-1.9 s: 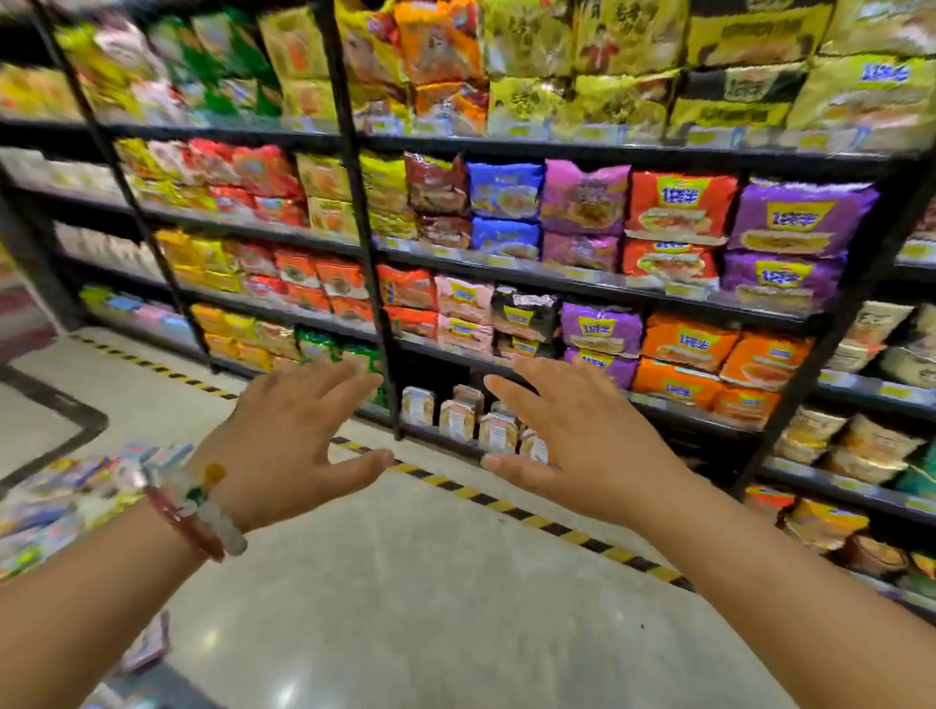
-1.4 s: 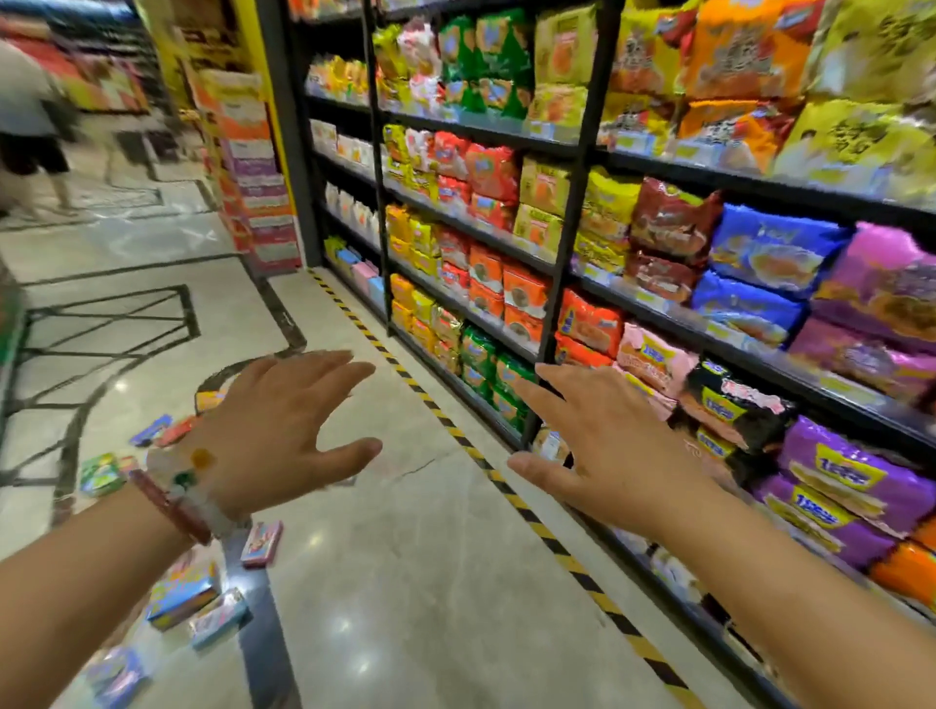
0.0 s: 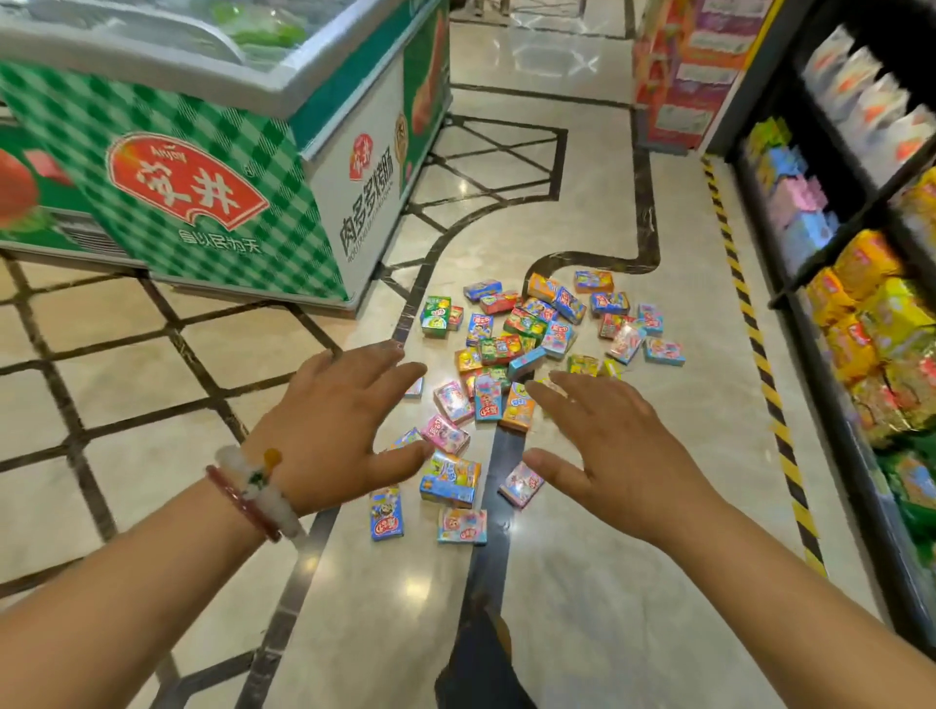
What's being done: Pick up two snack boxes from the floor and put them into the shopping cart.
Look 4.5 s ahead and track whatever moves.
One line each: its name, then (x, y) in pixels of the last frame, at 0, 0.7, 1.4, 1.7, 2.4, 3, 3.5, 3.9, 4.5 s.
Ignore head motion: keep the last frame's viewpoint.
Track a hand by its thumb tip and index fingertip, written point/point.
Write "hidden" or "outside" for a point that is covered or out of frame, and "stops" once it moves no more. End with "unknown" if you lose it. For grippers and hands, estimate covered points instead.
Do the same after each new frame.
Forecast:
blue and red SpongeBob snack box: (448, 490) (448, 490) (447, 487) (438, 478) (401, 412) (425, 327) (465, 375) outside hidden
light blue and pink snack box: (462, 526) (462, 526) (454, 528) (457, 524) (493, 417) (569, 343) (608, 478) outside hidden
left hand: (429, 437)/(410, 375) (435, 466)/(428, 446) (445, 490)/(448, 470) (434, 481)/(435, 461) (395, 407)/(388, 393) (412, 314)/(418, 302) (449, 367)/(480, 344) outside unknown
right hand: (523, 419)/(534, 392) (464, 485)/(471, 470) (460, 543)/(462, 514) (457, 526)/(463, 510) (499, 407)/(503, 403) (580, 340)/(570, 330) (623, 487)/(622, 468) outside unknown

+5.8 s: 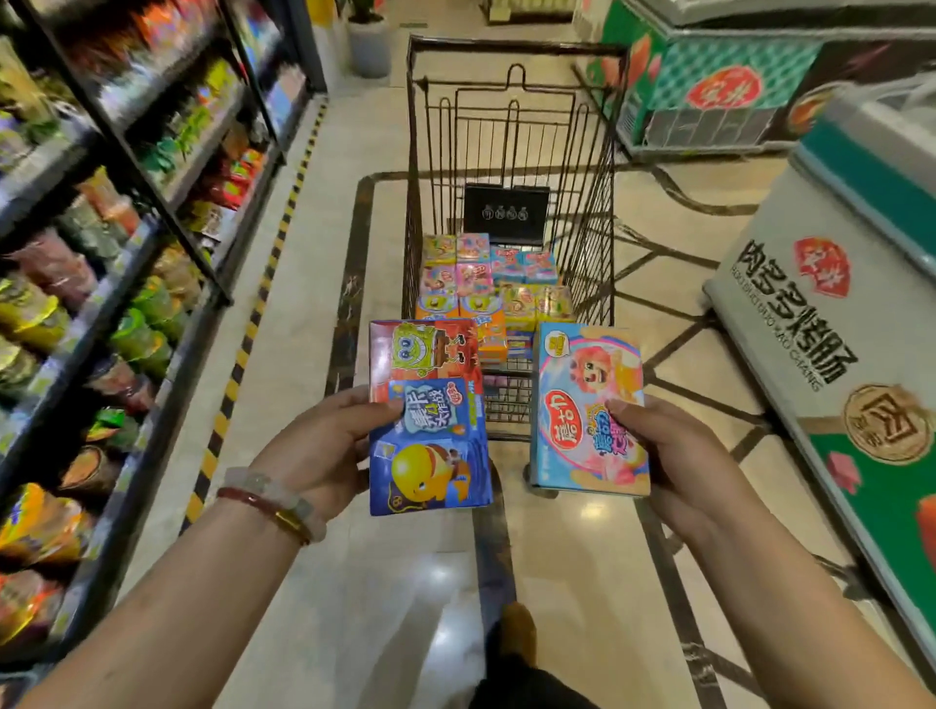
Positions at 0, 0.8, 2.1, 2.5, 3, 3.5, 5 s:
blue and red SpongeBob snack box: (427, 415) (449, 202) (514, 240) (510, 245) (509, 247) (509, 247) hidden
light blue and pink snack box: (591, 408) (561, 210) (544, 261) (539, 258) (536, 247) (536, 247) hidden
left hand: (405, 397)/(416, 386) (436, 204)/(444, 199) (507, 239)/(495, 238) (511, 255)/(508, 255) (507, 232)/(507, 216) (427, 93)/(419, 79) outside
right hand: (607, 396)/(586, 387) (564, 191)/(564, 221) (557, 252)/(561, 254) (542, 252)/(548, 251) (542, 237)/(548, 223) (497, 106)/(502, 70) outside

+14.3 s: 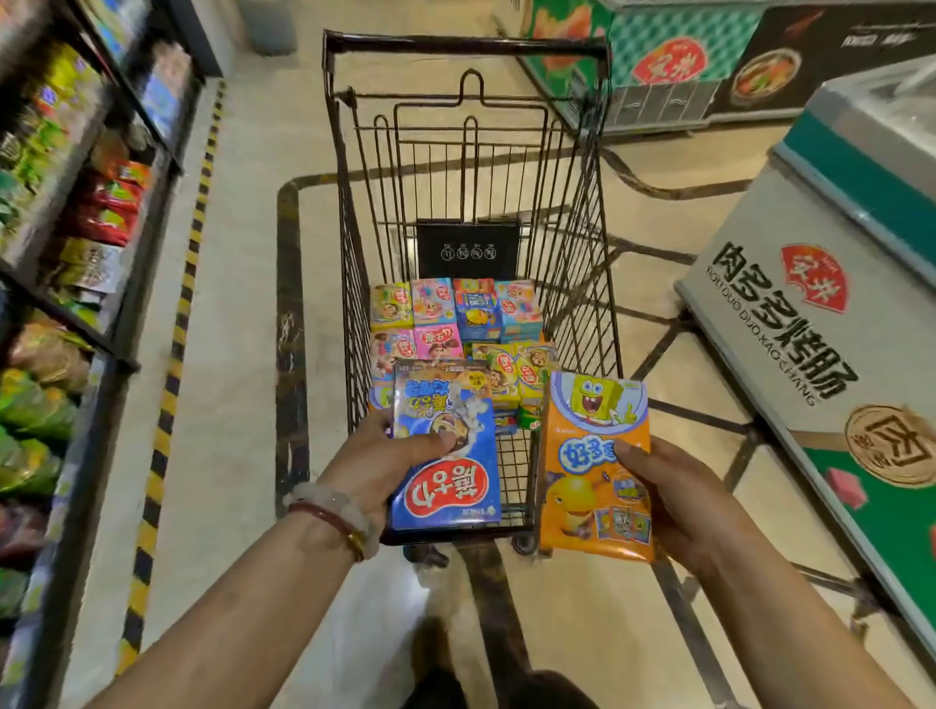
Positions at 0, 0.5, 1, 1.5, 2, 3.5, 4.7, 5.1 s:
blue chocolate mushroom snack box: (445, 444) (479, 373) (496, 361) (495, 375) (489, 372) (489, 372) hidden hidden
orange SpongeBob snack box: (597, 465) (553, 393) (544, 380) (544, 380) (534, 372) (534, 372) hidden hidden
left hand: (459, 440)/(443, 417) (484, 358)/(471, 355) (506, 357)/(471, 331) (505, 366)/(494, 360) (493, 369)/(481, 362) (189, 396)/(89, 334) unknown
right hand: (609, 446)/(595, 435) (565, 339)/(568, 334) (547, 339)/(561, 326) (548, 336)/(560, 327) (516, 351)/(526, 339) (330, 401)/(214, 239) unknown

